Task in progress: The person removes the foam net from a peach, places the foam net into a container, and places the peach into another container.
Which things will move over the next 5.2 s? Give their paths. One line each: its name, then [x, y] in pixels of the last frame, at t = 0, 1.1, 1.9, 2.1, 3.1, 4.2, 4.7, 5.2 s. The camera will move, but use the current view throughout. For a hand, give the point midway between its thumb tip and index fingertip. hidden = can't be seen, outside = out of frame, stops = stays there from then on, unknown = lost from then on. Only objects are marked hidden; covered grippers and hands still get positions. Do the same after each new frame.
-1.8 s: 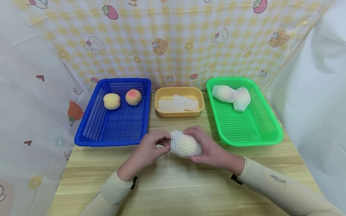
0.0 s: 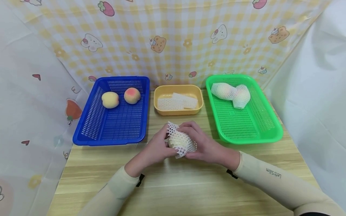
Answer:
pale yellow peach: [178, 142] [170, 139] [167, 137] [168, 138] [165, 139] stops
white foam net: [181, 141] [178, 139] [180, 132] [184, 125] [183, 91] [176, 96] [174, 100] [175, 100]
left hand: [177, 139] [172, 139] [170, 136] [171, 138] [168, 138] stops
right hand: [178, 144] [184, 142] [192, 130] [194, 120] [192, 86] [183, 89] [182, 104] [182, 103]

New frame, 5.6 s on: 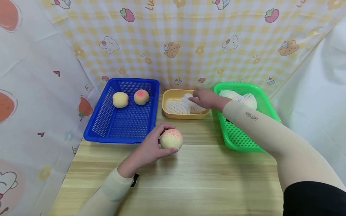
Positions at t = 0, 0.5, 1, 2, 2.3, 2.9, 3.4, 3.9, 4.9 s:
pale yellow peach: [171, 140] [171, 139] [172, 138] [169, 133] [157, 117] [149, 97] [144, 96] [147, 100] [146, 109]
left hand: [175, 139] [174, 138] [176, 137] [172, 133] [159, 115] [151, 97] [146, 97] [147, 102] [147, 107]
right hand: [190, 100] [195, 103] [197, 125] [197, 138] [198, 140] [198, 144] [197, 147] [196, 149] [198, 151]

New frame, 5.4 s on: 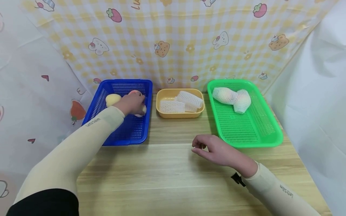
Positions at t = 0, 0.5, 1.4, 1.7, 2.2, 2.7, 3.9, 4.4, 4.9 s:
left hand: [141, 106] [151, 95] [179, 146] [178, 152] [180, 153] [180, 153] [181, 155] stops
right hand: [192, 151] [192, 151] [192, 150] [192, 150] [193, 150] [196, 139] [224, 91] [222, 90] [220, 92]

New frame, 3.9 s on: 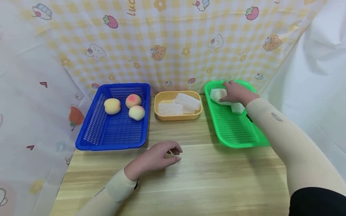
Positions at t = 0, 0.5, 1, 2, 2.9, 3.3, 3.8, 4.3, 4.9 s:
pale yellow peach: [223, 97] [222, 96] [222, 95] [221, 94] [221, 92] [222, 91] [222, 95] [223, 101] [211, 113]
white foam net: [221, 96] [220, 96] [218, 95] [216, 94] [217, 92] [219, 91] [219, 95] [220, 101] [209, 113]
right hand: [221, 92] [219, 92] [217, 93] [217, 94] [218, 91] [219, 91] [219, 95] [220, 102] [207, 114]

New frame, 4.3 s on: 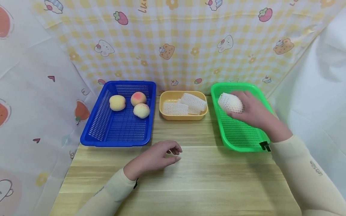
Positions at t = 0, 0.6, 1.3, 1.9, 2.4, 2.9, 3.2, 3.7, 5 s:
pale yellow peach: [233, 104] [220, 116] [203, 125] [193, 130] [188, 137] [186, 139] stops
white foam net: [231, 103] [218, 115] [200, 125] [191, 130] [186, 137] [184, 139] stops
right hand: [228, 104] [214, 116] [196, 127] [187, 132] [183, 138] stops

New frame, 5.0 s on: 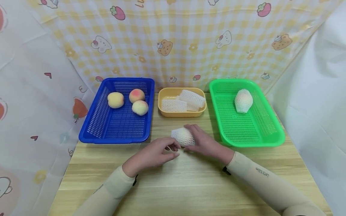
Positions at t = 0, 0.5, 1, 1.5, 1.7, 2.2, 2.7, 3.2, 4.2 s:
pale yellow peach: [185, 137] [185, 138] [186, 136] [189, 135] [190, 136] [188, 139] [186, 140] [184, 140] [178, 140]
left hand: [178, 153] [177, 153] [173, 147] [169, 140] [169, 138] [172, 137] [173, 138] [176, 140] [178, 140]

